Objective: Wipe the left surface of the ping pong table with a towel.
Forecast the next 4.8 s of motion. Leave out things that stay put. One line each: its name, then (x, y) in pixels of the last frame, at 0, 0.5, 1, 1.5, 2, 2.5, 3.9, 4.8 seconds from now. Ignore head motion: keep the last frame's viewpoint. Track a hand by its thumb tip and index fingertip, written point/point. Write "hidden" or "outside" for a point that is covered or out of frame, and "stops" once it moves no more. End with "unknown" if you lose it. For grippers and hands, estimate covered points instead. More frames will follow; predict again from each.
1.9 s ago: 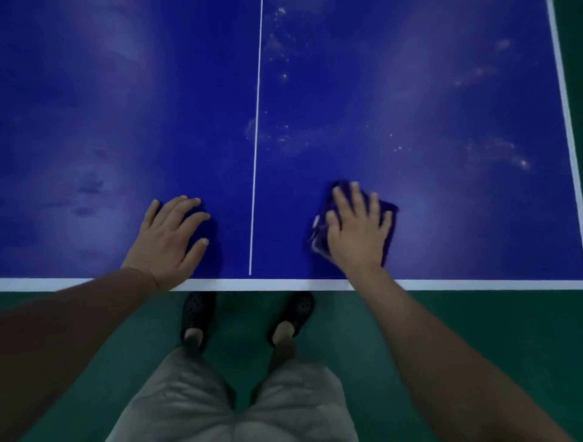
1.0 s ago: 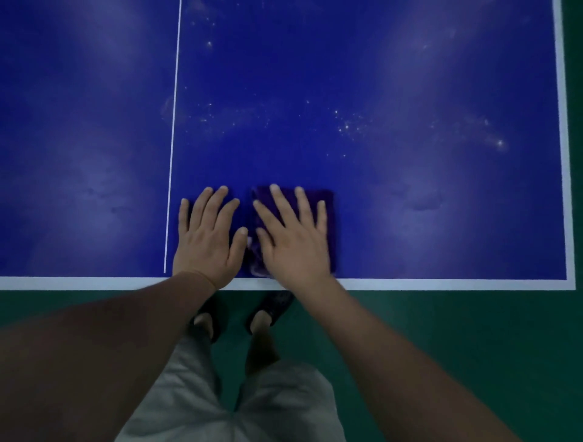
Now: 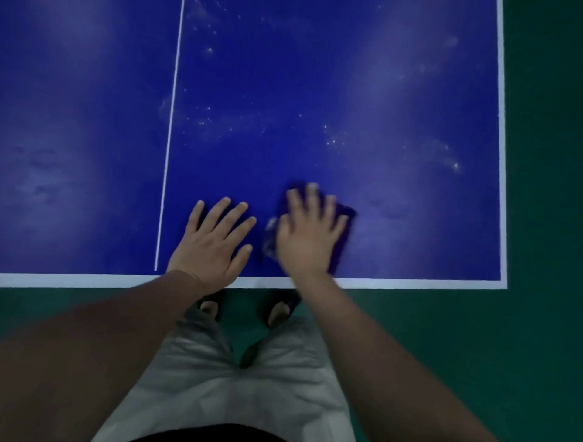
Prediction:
dark purple towel: (311, 228) (381, 223) (438, 227) (477, 222) (465, 238) (488, 266) (452, 189) (416, 170)
left hand: (247, 245)/(247, 220) (282, 240)/(261, 220) (371, 245)/(353, 225) (371, 246)/(352, 224) (388, 249)/(366, 227) (436, 257)/(405, 243) (404, 222)/(381, 228) (391, 219)/(367, 228)
right hand: (289, 218)/(297, 193) (365, 210)/(371, 188) (425, 213)/(428, 194) (462, 212)/(463, 194) (445, 238)/(438, 216) (471, 280)/(455, 264) (442, 212)/(425, 212) (409, 188)/(390, 185)

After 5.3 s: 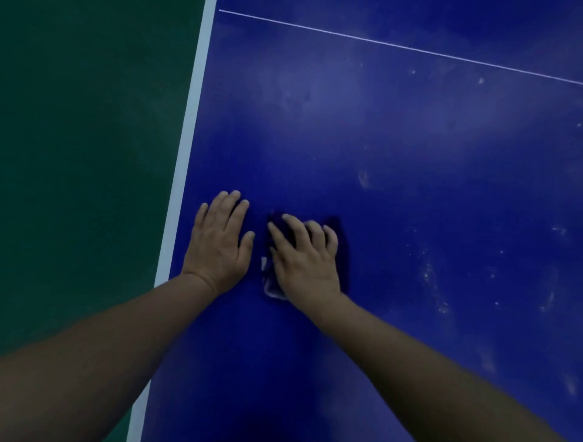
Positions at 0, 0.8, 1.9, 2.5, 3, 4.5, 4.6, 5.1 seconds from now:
dark purple towel: (304, 257) (350, 161) (334, 115) (366, 66) (371, 76) (428, 82) (420, 115) (436, 127)
left hand: (249, 232)/(241, 202) (271, 135)/(260, 106) (271, 136)/(263, 110) (271, 136)/(263, 111) (272, 136)/(263, 107) (335, 137)/(324, 106) stops
right hand: (276, 250)/(277, 225) (330, 147)/(336, 128) (318, 97)/(328, 79) (352, 39)/(361, 26) (353, 54)/(361, 36) (409, 62)/(413, 45) (397, 104)/(390, 88) (414, 121)/(405, 107)

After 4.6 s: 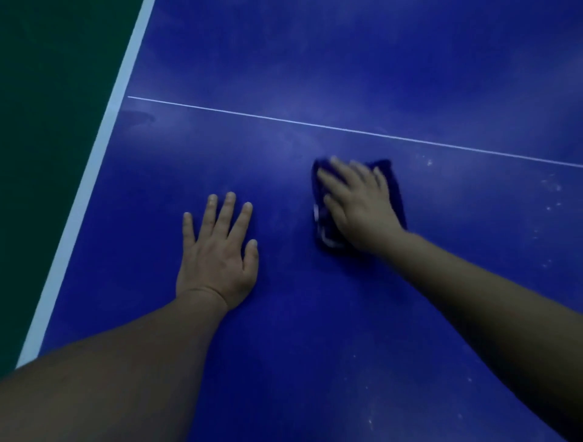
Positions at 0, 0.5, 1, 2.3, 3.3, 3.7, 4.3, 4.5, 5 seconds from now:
dark purple towel: (358, 206) (377, 221) (386, 211) (383, 212) (373, 346) (362, 412) (394, 370) (387, 343) (363, 348)
left hand: (251, 238)/(242, 200) (251, 238)/(243, 202) (250, 238)/(242, 203) (255, 242)/(246, 207) (237, 244)/(228, 212) (255, 421)/(245, 365) (247, 428)/(243, 372) stops
right hand: (329, 196)/(324, 174) (350, 215)/(342, 195) (360, 206)/(350, 192) (353, 196)/(368, 162) (338, 347)/(322, 314) (323, 422)/(303, 383) (391, 392)/(391, 347) (336, 321)/(364, 280) (317, 348)/(312, 310)

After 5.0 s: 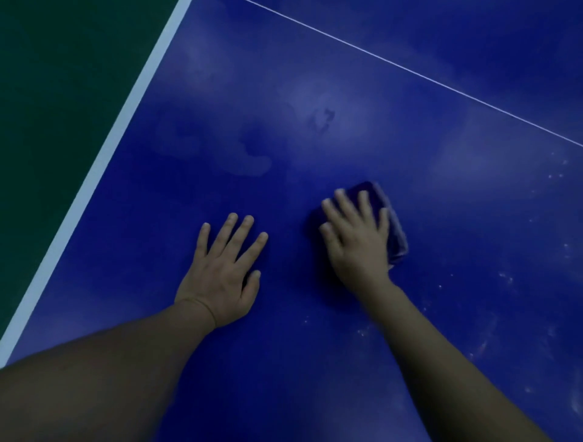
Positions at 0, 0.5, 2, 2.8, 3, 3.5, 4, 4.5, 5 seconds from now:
dark purple towel: (361, 233) (347, 264) (341, 431) outside outside outside (428, 418) (431, 363) (438, 318)
left hand: (255, 269)/(259, 233) (255, 274)/(260, 234) (239, 421)/(250, 365) (333, 378)/(331, 339) (339, 368)/(331, 329) (341, 369)/(330, 330) (343, 366)/(331, 323) (351, 322)/(341, 288) (380, 240)/(369, 222)
right hand: (324, 224)/(324, 200) (310, 266)/(306, 238) (295, 421)/(300, 380) (389, 435)/(402, 416) outside/(376, 440) (380, 433)/(385, 423) (387, 398)/(393, 390) (397, 335)/(402, 330) (403, 286)/(411, 288)

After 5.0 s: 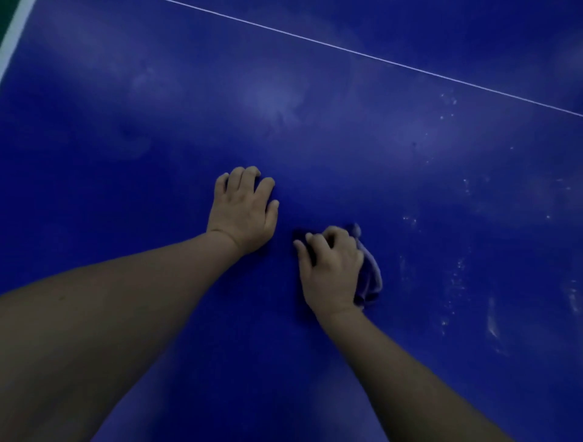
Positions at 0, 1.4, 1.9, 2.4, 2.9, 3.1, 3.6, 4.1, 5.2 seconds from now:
dark purple towel: (338, 268) (348, 172) (351, 143) (354, 111) (344, 84) (366, 84) (377, 90) (404, 123) (460, 110)
left hand: (272, 202)/(263, 188) (291, 131)/(284, 105) (290, 132)/(285, 107) (292, 129)/(287, 106) (292, 131)/(287, 107) (292, 131)/(287, 108) (292, 132)/(286, 110) (303, 135)/(302, 117) (368, 151)/(355, 127)
right hand: (301, 244)/(311, 244) (316, 150)/(325, 157) (319, 120)/(329, 126) (326, 80)/(336, 84) (321, 47)/(330, 51) (356, 46)/(365, 49) (369, 52)/(376, 58) (399, 86)/(407, 91) (452, 74)/(458, 80)

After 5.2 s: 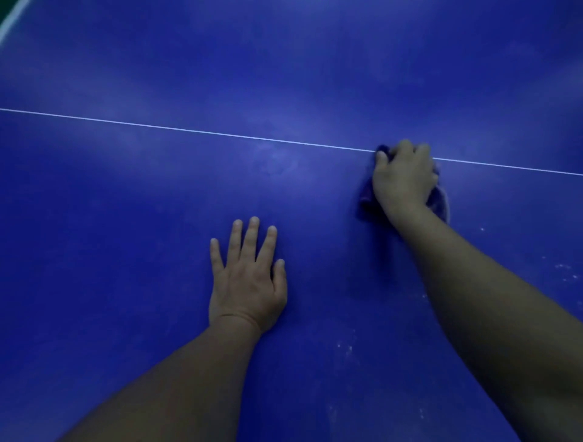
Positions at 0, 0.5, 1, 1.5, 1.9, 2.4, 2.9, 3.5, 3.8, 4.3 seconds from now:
dark purple towel: (404, 189) (394, 177) (401, 191) (395, 219) (384, 354) (368, 419) outside (359, 441) outside outside
left hand: (278, 259)/(269, 225) (278, 259)/(269, 227) (280, 260)/(268, 227) (280, 263)/(268, 228) (276, 267)/(270, 239) (237, 422)/(235, 365) outside/(227, 400) outside/(226, 403) outside outside
right hand: (385, 151)/(397, 154) (364, 144)/(376, 146) (363, 160)/(372, 157) (359, 200)/(362, 193) (341, 372)/(333, 350) (327, 434)/(311, 408) outside outside/(300, 422) outside/(287, 413) outside

